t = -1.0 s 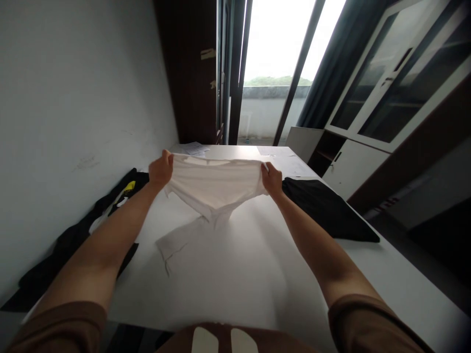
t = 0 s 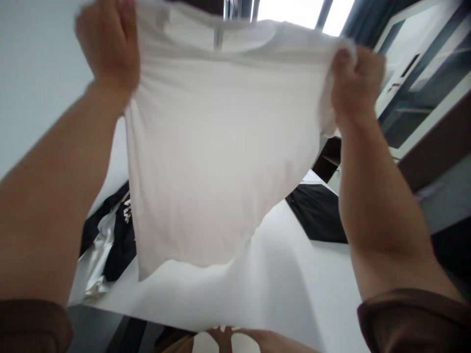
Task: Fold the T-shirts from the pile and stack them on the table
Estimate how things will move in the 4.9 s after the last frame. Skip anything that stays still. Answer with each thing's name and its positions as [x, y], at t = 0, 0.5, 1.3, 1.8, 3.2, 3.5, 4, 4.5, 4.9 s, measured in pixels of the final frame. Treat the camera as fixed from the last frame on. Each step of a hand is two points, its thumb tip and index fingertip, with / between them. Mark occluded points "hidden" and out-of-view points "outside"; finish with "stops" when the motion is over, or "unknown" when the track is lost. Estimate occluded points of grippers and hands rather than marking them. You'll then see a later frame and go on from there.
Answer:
white T-shirt: [221, 142] [221, 241] [220, 243] [222, 232] [221, 222] [221, 226] [220, 227] [212, 227] [209, 228]
right hand: [345, 51]/[328, 88] [260, 183]/[262, 186] [248, 200]/[249, 199] [248, 201]/[248, 196] [262, 194]/[261, 194] [263, 193]/[263, 191] [269, 190]/[272, 191] [259, 173]/[262, 177] [243, 170]/[246, 172]

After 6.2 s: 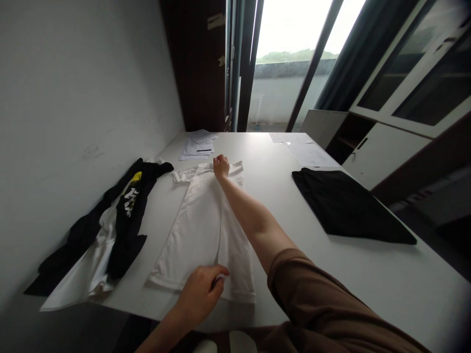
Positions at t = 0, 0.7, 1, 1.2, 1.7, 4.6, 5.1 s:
white T-shirt: [208, 224] [212, 221] [211, 222] [212, 223] [212, 224] [227, 223] [226, 223]
left hand: [221, 278]/[230, 275] [239, 269]/[242, 258] [256, 301]/[264, 271] [257, 316]/[265, 277] [257, 316]/[267, 281] [233, 259]/[235, 256] [231, 261]/[235, 256]
right hand: [216, 159]/[216, 160] [231, 174]/[233, 171] [230, 173]/[233, 169] [233, 172]/[236, 168] [234, 179]/[232, 174] [242, 163]/[244, 164] [219, 164]/[222, 158]

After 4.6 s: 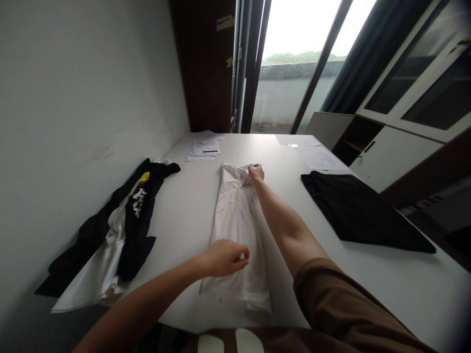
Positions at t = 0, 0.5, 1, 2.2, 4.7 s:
left hand: [247, 264]/[247, 261] [243, 265]/[246, 261] [237, 279]/[243, 273] [265, 306]/[271, 270] [228, 194]/[233, 198]
right hand: [250, 165]/[252, 166] [227, 165]/[229, 159] [225, 156]/[224, 158] [243, 176]/[242, 171] [251, 198]/[250, 201]

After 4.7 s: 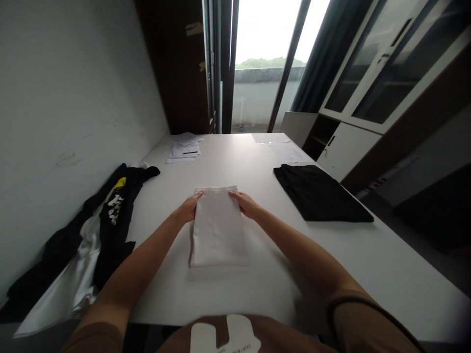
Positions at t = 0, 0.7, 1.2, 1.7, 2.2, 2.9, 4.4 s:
left hand: [206, 191]/[212, 194] [206, 192]/[205, 178] [223, 206]/[219, 194] [224, 211]/[222, 198] [231, 263]/[243, 244] [243, 289]/[256, 262] [201, 196]/[198, 188]
right hand: [227, 192]/[227, 195] [231, 188]/[233, 192] [228, 191]/[225, 190] [222, 199]/[221, 191] [226, 195]/[221, 191] [212, 213]/[208, 200] [232, 199]/[239, 189]

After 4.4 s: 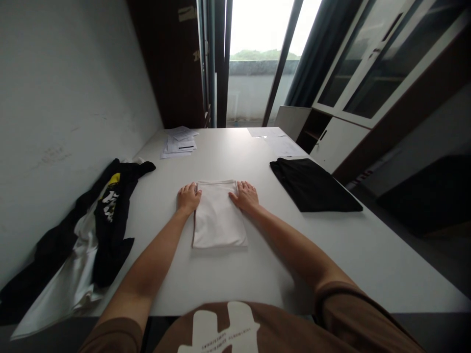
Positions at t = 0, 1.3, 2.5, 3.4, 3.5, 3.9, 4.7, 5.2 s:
white T-shirt: [219, 214] [223, 221] [321, 174] [315, 180] [315, 181] [307, 180] [319, 183] [319, 183]
black T-shirt with yellow and white print: [110, 207] [110, 207] [110, 207] [110, 207] [110, 207] [110, 207] [114, 200] [162, 201]
left hand: [200, 191]/[196, 183] [217, 186]/[214, 176] [218, 194]/[219, 189] [221, 196]/[222, 189] [221, 196]/[222, 189] [221, 197]/[221, 190] [130, 203]/[125, 199] [193, 200]/[194, 199]
right hand: [231, 193]/[237, 183] [217, 192]/[216, 192] [315, 145]/[317, 145] unknown

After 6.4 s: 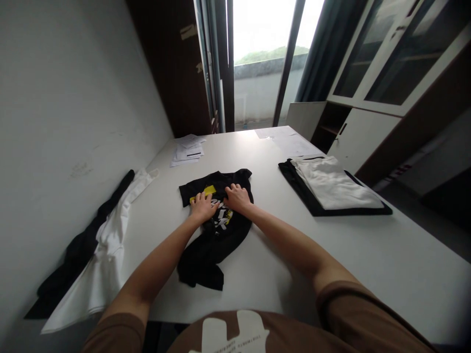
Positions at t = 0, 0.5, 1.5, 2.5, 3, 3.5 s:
black T-shirt with yellow and white print: [219, 220] [220, 209] [225, 221] [221, 227] [225, 226] [221, 217]
left hand: [218, 204]/[211, 196] [202, 197]/[195, 189] [264, 260]/[263, 254] [274, 275]/[268, 272] [246, 218]/[246, 218] [203, 192]/[195, 187]
right hand: [224, 198]/[227, 194] [271, 167]/[268, 170] [243, 185]/[245, 183] [241, 187]/[243, 180] [250, 184]/[252, 178] [240, 184]/[242, 179]

